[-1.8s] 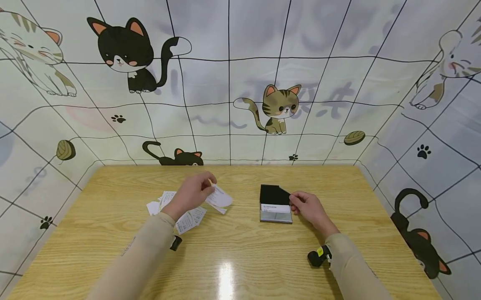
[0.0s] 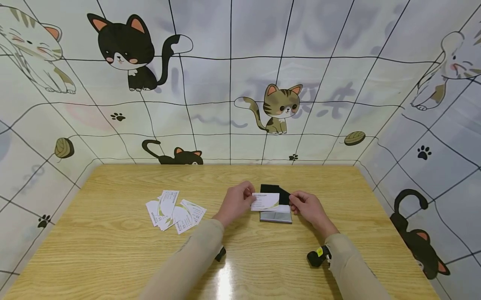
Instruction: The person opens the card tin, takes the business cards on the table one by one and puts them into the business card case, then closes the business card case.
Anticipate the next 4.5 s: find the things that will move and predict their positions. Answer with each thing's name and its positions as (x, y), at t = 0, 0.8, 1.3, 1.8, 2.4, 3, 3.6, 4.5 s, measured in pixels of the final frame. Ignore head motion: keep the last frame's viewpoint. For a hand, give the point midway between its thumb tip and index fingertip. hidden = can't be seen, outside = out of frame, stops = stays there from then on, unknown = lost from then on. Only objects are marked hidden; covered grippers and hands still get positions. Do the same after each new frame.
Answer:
white business card: (265, 202) (273, 202) (276, 202) (276, 205) stops
left hand: (258, 197) (265, 196) (268, 197) (267, 200) (267, 206) (267, 207) (260, 203) (217, 197)

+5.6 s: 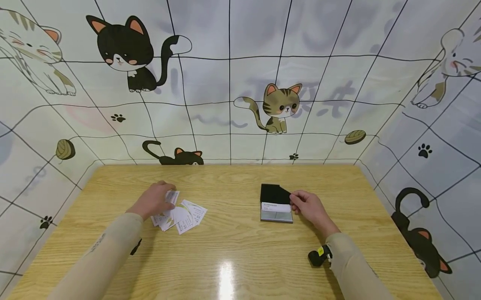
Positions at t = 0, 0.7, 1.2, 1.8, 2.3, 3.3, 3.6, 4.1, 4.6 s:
white business card: (171, 200) (171, 200) (170, 198) (167, 200) (178, 197) (216, 196) (228, 197) (248, 199) (260, 200)
left hand: (177, 198) (178, 199) (178, 197) (174, 186) (184, 183) (219, 186) (229, 186) (245, 189) (255, 192)

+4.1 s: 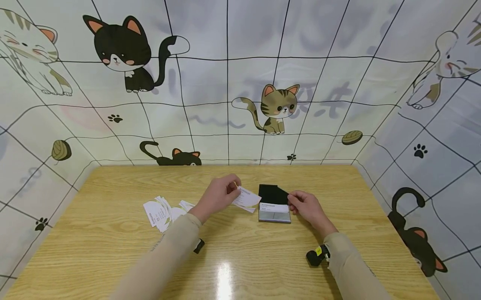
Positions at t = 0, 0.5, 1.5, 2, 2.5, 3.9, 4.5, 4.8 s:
white business card: (247, 199) (258, 200) (271, 201) (274, 201) (274, 201) (275, 208) stops
left hand: (243, 190) (253, 193) (262, 197) (265, 197) (266, 197) (267, 208) (263, 207) (252, 204)

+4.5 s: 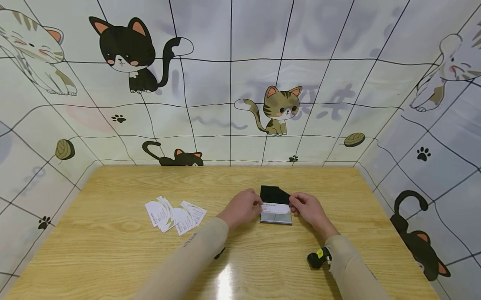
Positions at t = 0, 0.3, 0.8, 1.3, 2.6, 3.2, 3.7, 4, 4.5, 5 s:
white business card: (156, 213) (156, 213) (156, 213) (156, 213) (159, 212) (159, 213) (166, 213) (180, 210) (212, 208) (239, 206)
left hand: (264, 209) (254, 205) (226, 203) (194, 201) (163, 203) (160, 202) (165, 201) (180, 199) (208, 198) (236, 195)

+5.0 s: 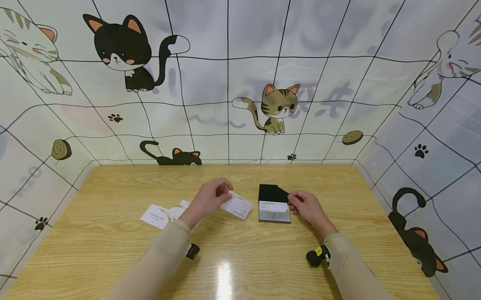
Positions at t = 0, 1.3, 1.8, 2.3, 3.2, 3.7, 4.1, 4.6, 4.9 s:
white business card: (237, 205) (267, 201) (273, 203) (275, 204) (275, 206) stops
left hand: (234, 194) (262, 193) (265, 196) (267, 197) (266, 203) (266, 207) (267, 206) (259, 204) (246, 202)

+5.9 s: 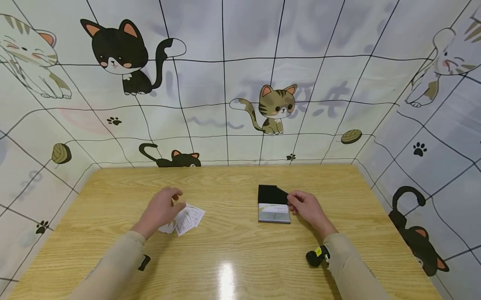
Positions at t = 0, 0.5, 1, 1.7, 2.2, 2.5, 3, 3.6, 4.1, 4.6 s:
white business card: (154, 219) (154, 219) (158, 219) (159, 218) (161, 218) (165, 215) (182, 209) (211, 207) (239, 203) (257, 203)
left hand: (186, 200) (162, 206) (156, 217) (155, 216) (154, 211) (161, 207) (182, 198) (208, 197) (233, 195) (251, 198)

